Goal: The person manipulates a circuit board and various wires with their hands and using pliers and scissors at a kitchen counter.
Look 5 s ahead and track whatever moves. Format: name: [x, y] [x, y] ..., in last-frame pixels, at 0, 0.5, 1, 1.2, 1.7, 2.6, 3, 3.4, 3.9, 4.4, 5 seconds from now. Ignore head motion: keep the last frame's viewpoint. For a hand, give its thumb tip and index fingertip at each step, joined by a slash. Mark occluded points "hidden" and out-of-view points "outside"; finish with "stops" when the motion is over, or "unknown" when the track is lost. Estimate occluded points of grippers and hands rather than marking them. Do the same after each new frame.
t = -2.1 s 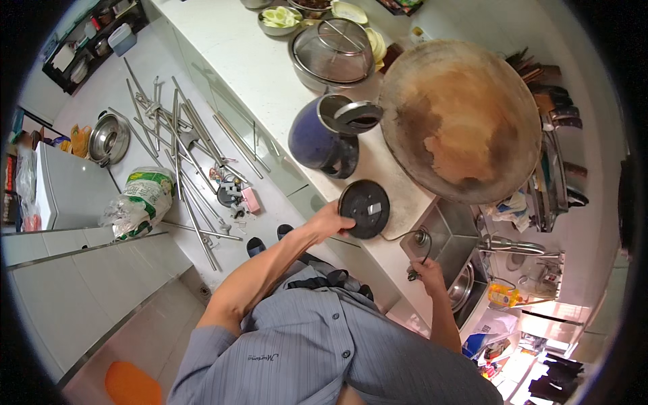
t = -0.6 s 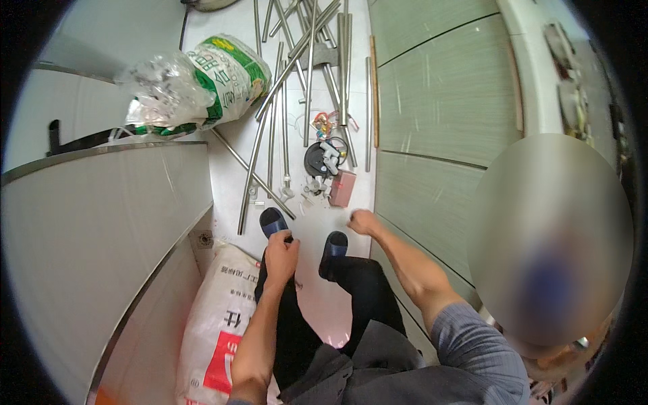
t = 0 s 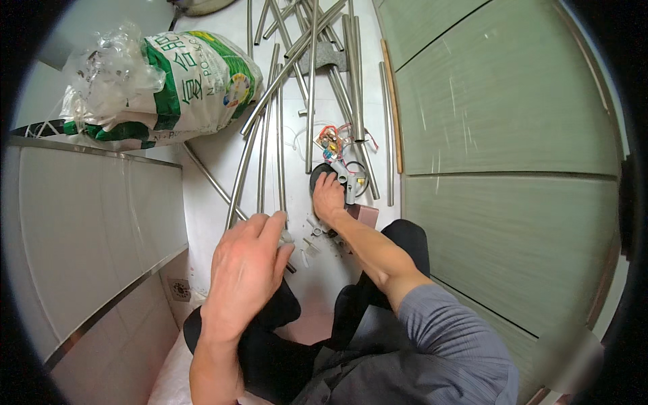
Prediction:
black round kettle base with cord: [325, 181] [326, 176] [322, 189] [320, 196] [318, 209] [311, 279] [302, 280] [300, 268] [308, 261] [301, 259] [301, 259]
circuit board with colored wires and white holder: [330, 143] [330, 143] [330, 143] [330, 143] [330, 143] [330, 143] [307, 180] [330, 184] [349, 184] [358, 181] [370, 171]
left hand: [284, 250]/[281, 219] [268, 232]/[258, 206] [286, 213]/[270, 176] [305, 212]/[296, 184] [293, 214]/[291, 196] [297, 274]/[299, 271] [312, 290]/[312, 287] [304, 275]/[303, 272] [296, 250]/[295, 248] [318, 224]/[316, 192] [336, 197]/[331, 177]
right hand: [319, 191]/[325, 173] [339, 178]/[337, 166] [343, 178]/[335, 163] [331, 190]/[323, 176] [324, 214]/[309, 176] [351, 194]/[351, 190] [313, 174]/[306, 170] [330, 170]/[328, 156] [370, 175]/[366, 157] [377, 174]/[371, 157] [383, 164]/[371, 153]

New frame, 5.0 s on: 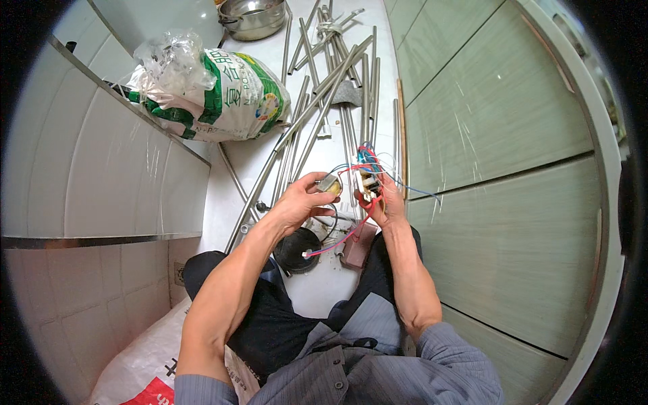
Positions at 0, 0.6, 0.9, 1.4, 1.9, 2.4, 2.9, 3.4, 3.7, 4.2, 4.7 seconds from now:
circuit board with colored wires and white holder: [369, 182] [381, 102] hidden hidden hidden hidden hidden hidden hidden hidden hidden
left hand: [334, 193]/[333, 180] [321, 187]/[323, 205] [319, 241]/[327, 278] unknown
right hand: [378, 173]/[369, 163] [395, 188]/[393, 183] [427, 216]/[427, 203] unknown

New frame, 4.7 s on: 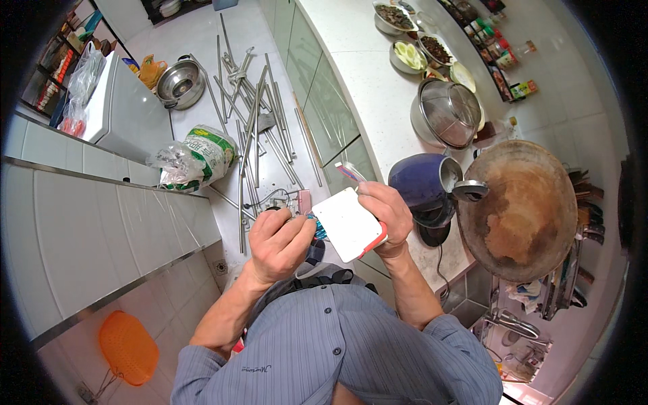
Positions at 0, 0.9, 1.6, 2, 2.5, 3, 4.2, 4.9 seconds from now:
circuit board with colored wires and white holder: [348, 224] [381, 221] [372, 220] [349, 206] [334, 207] [297, 171] [310, 178] [331, 178]
left hand: [306, 234]/[312, 221] [352, 264]/[367, 254] [347, 260]/[357, 251] [317, 229]/[319, 212] [310, 220]/[315, 211] [283, 194]/[287, 184] [292, 196]/[296, 187] [305, 200]/[311, 192]
right hand: [357, 212]/[364, 197] [376, 203]/[371, 186] [369, 203]/[364, 187] [366, 219]/[357, 195] [374, 202]/[374, 195] [367, 221]/[362, 214] [381, 221]/[377, 213] [411, 272]/[409, 260]

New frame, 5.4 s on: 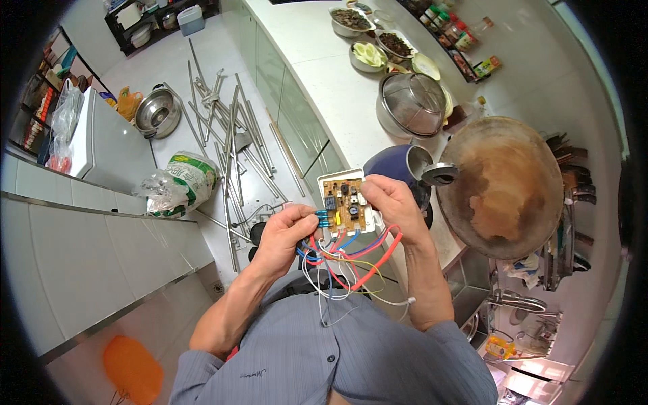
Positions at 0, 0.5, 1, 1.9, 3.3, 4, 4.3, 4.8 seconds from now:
circuit board with colored wires and white holder: [345, 204] [349, 213] [347, 215] [353, 224] [345, 213] [336, 205] stops
left hand: [314, 217]/[323, 218] [324, 227]/[330, 231] [323, 230]/[326, 232] [323, 235]/[328, 233] [319, 219]/[324, 222] [312, 213]/[317, 218] [307, 208]/[314, 213] [311, 211]/[315, 229]
right hand: [362, 184]/[358, 201] [369, 192]/[356, 200] [366, 201]/[356, 202] [376, 191]/[362, 206] [370, 180]/[349, 190] [371, 194]/[346, 192] [354, 223]/[343, 197] [358, 220]/[344, 206]

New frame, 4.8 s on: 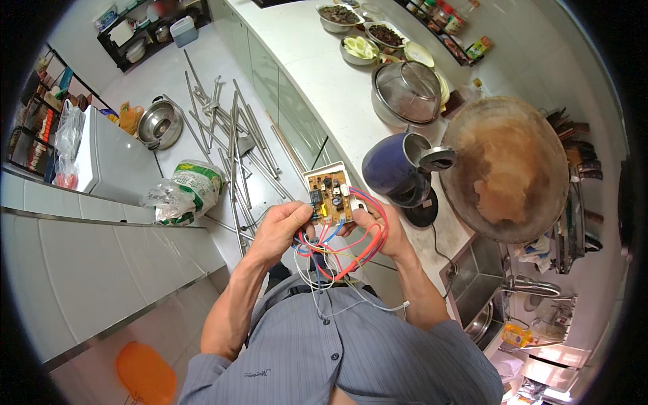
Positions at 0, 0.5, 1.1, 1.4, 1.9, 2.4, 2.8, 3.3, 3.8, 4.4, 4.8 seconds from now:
circuit board with colored wires and white holder: [330, 195] [322, 200] [328, 199] [337, 196] [335, 194] [335, 194] [310, 202] [293, 197] [282, 196] [262, 208] [250, 229]
left hand: [309, 207]/[314, 224] [305, 211]/[316, 227] [312, 216]/[318, 233] [323, 225]/[325, 237] [328, 218]/[332, 231] [323, 215]/[330, 221] [285, 218]/[292, 233] [262, 207]/[266, 212] [247, 205]/[259, 208] [294, 235]/[285, 210] [293, 237]/[289, 219]
right hand: [356, 211]/[342, 199] [345, 217]/[340, 204] [338, 215]/[331, 202] [341, 213]/[333, 209] [341, 209]/[337, 198] [340, 215]/[336, 200] [335, 207]/[330, 211] [326, 205]/[334, 209] [302, 202]/[316, 209] [288, 235]/[268, 204] [272, 258]/[255, 232]

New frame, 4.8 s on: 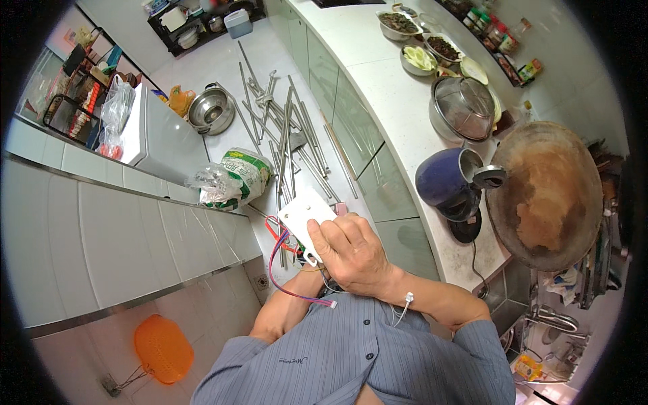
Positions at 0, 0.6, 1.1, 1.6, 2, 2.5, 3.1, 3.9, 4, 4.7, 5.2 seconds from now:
circuit board with colored wires and white holder: [308, 222] [341, 218] [352, 232] [359, 233] [363, 236] [365, 228] [373, 224] [379, 224] [378, 223] [381, 213] [380, 218]
left hand: [348, 235]/[345, 217] [322, 218]/[324, 224] [332, 233]/[328, 239] [337, 244]/[327, 238] [338, 241]/[332, 232] [342, 225]/[340, 228] [354, 224]/[352, 232] [353, 222]/[356, 235] [353, 219]/[356, 234] [330, 200]/[328, 216] [394, 236]/[377, 223]
right hand: [327, 253]/[316, 225] [355, 243]/[346, 215] [367, 218]/[360, 218] [370, 216]/[367, 215] [372, 218]/[367, 222] [372, 204]/[368, 210] [397, 186]/[361, 188] [408, 195]/[364, 182] [400, 204]/[365, 184] [386, 200]/[380, 183] [374, 209]/[379, 194]

